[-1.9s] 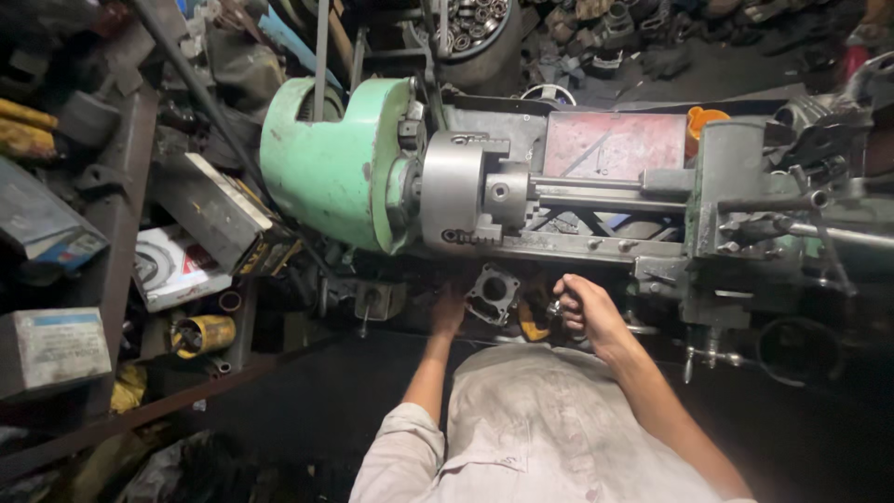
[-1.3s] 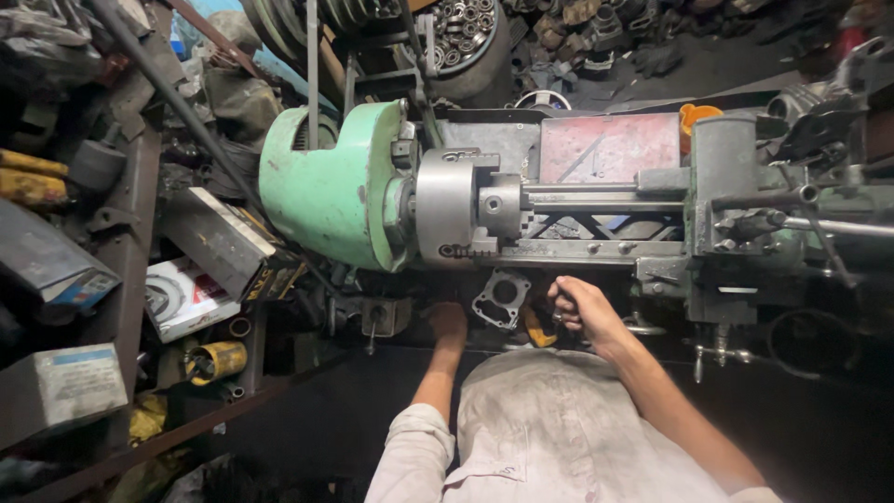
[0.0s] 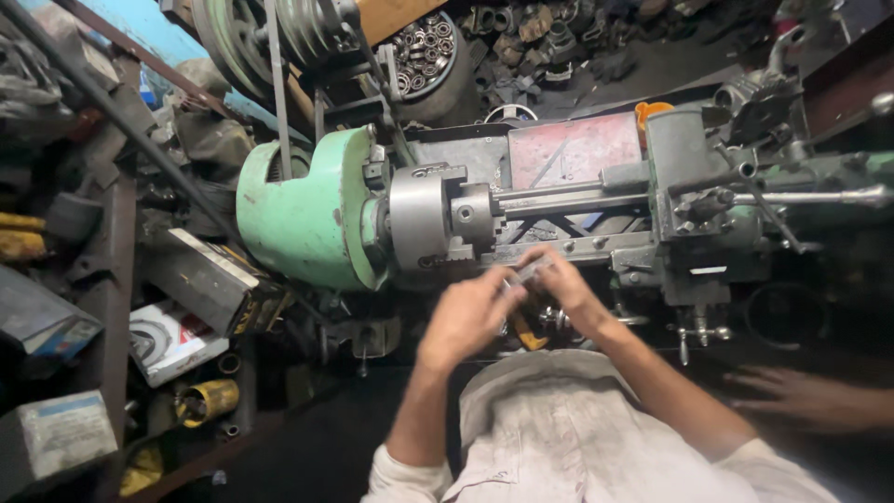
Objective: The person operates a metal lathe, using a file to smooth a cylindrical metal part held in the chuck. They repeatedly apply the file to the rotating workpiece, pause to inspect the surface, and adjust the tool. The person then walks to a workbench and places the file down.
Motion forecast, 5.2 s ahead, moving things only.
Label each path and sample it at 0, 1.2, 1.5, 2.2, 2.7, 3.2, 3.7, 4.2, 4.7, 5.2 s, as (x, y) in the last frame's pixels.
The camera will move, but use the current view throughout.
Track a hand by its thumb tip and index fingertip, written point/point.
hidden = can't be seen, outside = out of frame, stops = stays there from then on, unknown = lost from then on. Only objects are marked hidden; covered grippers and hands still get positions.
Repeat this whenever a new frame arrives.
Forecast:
steel T-handle chuck key: (518, 277) (465, 205) (460, 192) (480, 234) (480, 207) (478, 243) (469, 226) (469, 266) (463, 297) (457, 333)
round steel lathe chuck: (436, 217) (436, 217) (436, 217) (436, 217) (436, 217) (436, 217) (436, 217) (426, 220) (418, 229) (418, 229)
left hand: (520, 293)/(511, 276) (478, 215)/(458, 180) (480, 204)/(458, 185) (459, 251)/(488, 223) (477, 218)/(475, 204) (462, 234)/(477, 228) (484, 238)/(453, 180) (452, 294)/(431, 237) (536, 258)/(540, 246) (387, 258)/(399, 253)
right hand: (539, 270)/(525, 265) (524, 227)/(523, 222) (519, 228)/(518, 221) (518, 233)/(516, 223) (518, 233)/(516, 224) (520, 230)/(517, 221) (520, 213)/(518, 182) (467, 273)/(466, 247) (482, 274)/(492, 260) (456, 341)/(446, 317)

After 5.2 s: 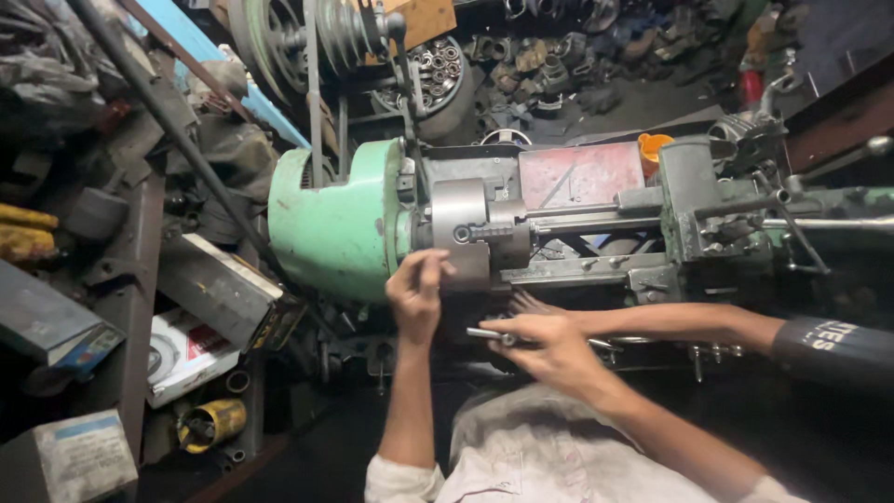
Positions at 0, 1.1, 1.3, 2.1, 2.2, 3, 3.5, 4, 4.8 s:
steel T-handle chuck key: (500, 337) (570, 201) (583, 197) (621, 258) (617, 262) (609, 249) (582, 213) (571, 201) (572, 221)
left hand: (432, 258)/(443, 254) (386, 322)/(388, 316) (402, 355)/(353, 328) (430, 327)/(425, 319) (437, 311)/(435, 305) (453, 204)/(427, 194) (458, 291)/(439, 289) (451, 297)/(436, 284) (406, 344)/(367, 332)
right hand: (499, 345)/(489, 320) (570, 214)/(568, 201) (577, 208)/(586, 195) (603, 264)/(609, 261) (601, 270)/(606, 267) (598, 257)/(601, 251) (573, 219)/(573, 206) (562, 213)/(562, 196) (566, 234)/(568, 217)

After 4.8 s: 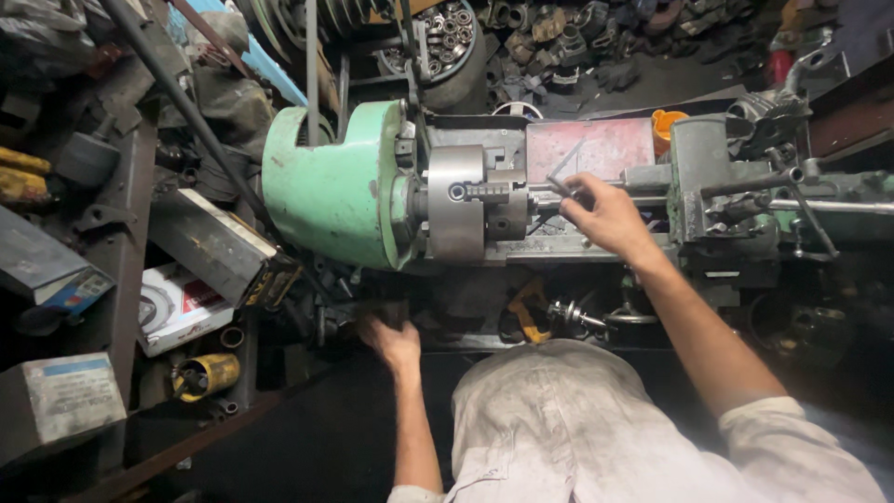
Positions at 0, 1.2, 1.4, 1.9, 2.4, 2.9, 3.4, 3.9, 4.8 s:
steel T-handle chuck key: (571, 193) (596, 219) (594, 218) (584, 194) (578, 173) (568, 198) (590, 191) (598, 192) (584, 192)
left hand: (401, 315)/(361, 302) (459, 150)/(437, 138) (447, 173)/(423, 165) (441, 261)/(442, 266) (397, 308)/(372, 303) (404, 309)/(363, 298) (402, 299)/(369, 290) (418, 260)/(414, 252) (450, 257)/(444, 264)
right hand: (564, 206)/(567, 189) (595, 228)/(593, 215) (591, 228)/(590, 215) (578, 206)/(576, 190) (570, 185)/(573, 167) (563, 209)/(564, 189) (585, 201)/(585, 185) (596, 207)/(596, 192) (582, 205)/(579, 190)

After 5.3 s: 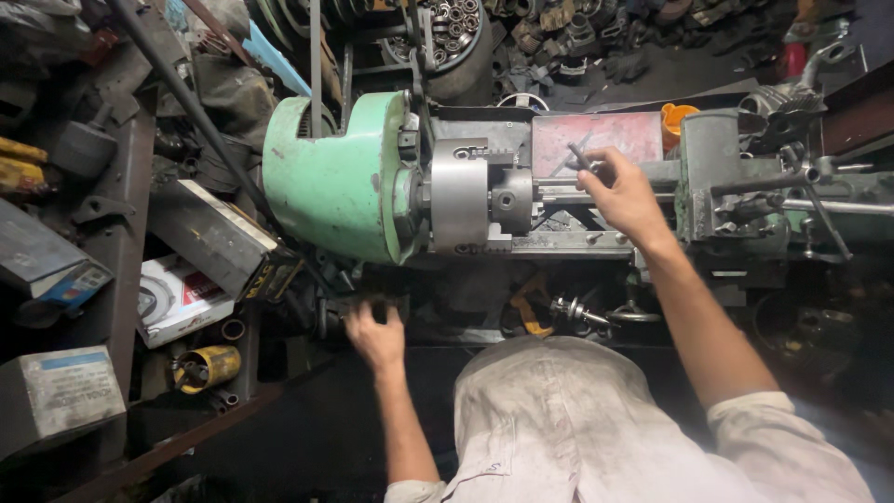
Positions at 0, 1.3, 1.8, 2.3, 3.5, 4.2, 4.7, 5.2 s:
steel T-handle chuck key: (588, 163) (603, 186) (597, 190) (578, 184) (605, 194) (580, 218) (566, 187) (522, 167)
round steel lathe chuck: (474, 197) (474, 197) (474, 195) (476, 197) (476, 197) (477, 199) (483, 191) (462, 180)
left hand: (393, 304)/(373, 297) (426, 277)/(421, 273) (458, 195)/(441, 168) (438, 244)/(437, 242) (420, 287)/(414, 280) (442, 228)/(429, 209) (465, 161)/(430, 150) (434, 208)/(421, 209)
right hand: (580, 175)/(582, 159) (598, 197)/(598, 182) (589, 202)/(589, 188) (569, 197)/(572, 181) (599, 208)/(602, 193) (583, 234)/(592, 216) (555, 193)/(557, 178) (514, 193)/(491, 175)

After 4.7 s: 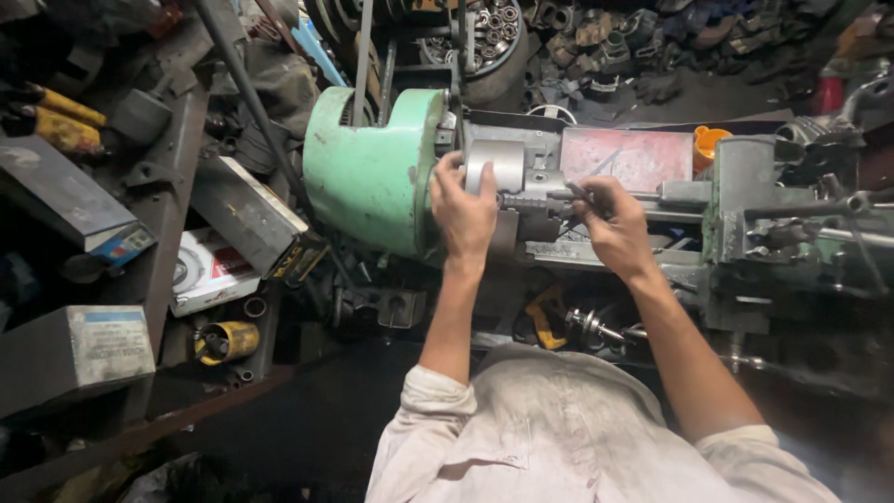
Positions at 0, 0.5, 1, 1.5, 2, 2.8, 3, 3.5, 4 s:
steel T-handle chuck key: (587, 197) (545, 176) (509, 157) (497, 163) (518, 168) hidden hidden hidden hidden
round steel lathe chuck: (506, 196) (487, 183) (493, 192) stops
left hand: (491, 165)/(458, 152) (458, 208)/(445, 208) (481, 183)/(498, 148) (497, 171)/(497, 143) (519, 176)/(521, 142) (552, 277)/(549, 264) (541, 302)/(533, 278) (522, 333)/(521, 323) (468, 350)/(468, 342)
right hand: (576, 202)/(579, 188) (536, 199)/(515, 181) (509, 175)/(519, 152) (512, 179)/(524, 164) (527, 184)/(536, 170) (562, 286)/(548, 263) (553, 310)/(545, 288) (563, 311)/(562, 297) (482, 314)/(495, 303)

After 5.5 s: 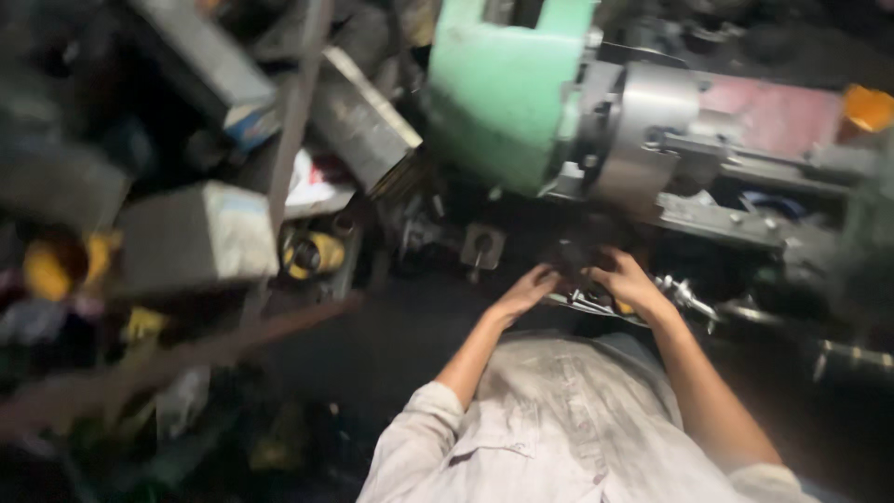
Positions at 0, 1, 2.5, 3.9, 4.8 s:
small dark piece of emery paper: hidden (605, 255) (747, 215) (718, 229) (766, 207)
left hand: (558, 279)/(557, 269) (416, 233)/(411, 234) (694, 237)/(693, 219) (699, 246)/(698, 235) (707, 257)/(708, 237)
right hand: (587, 272)/(587, 252) (617, 261)/(601, 255) (750, 222)/(760, 188) (734, 239)/(748, 221) (768, 214)/(771, 187)

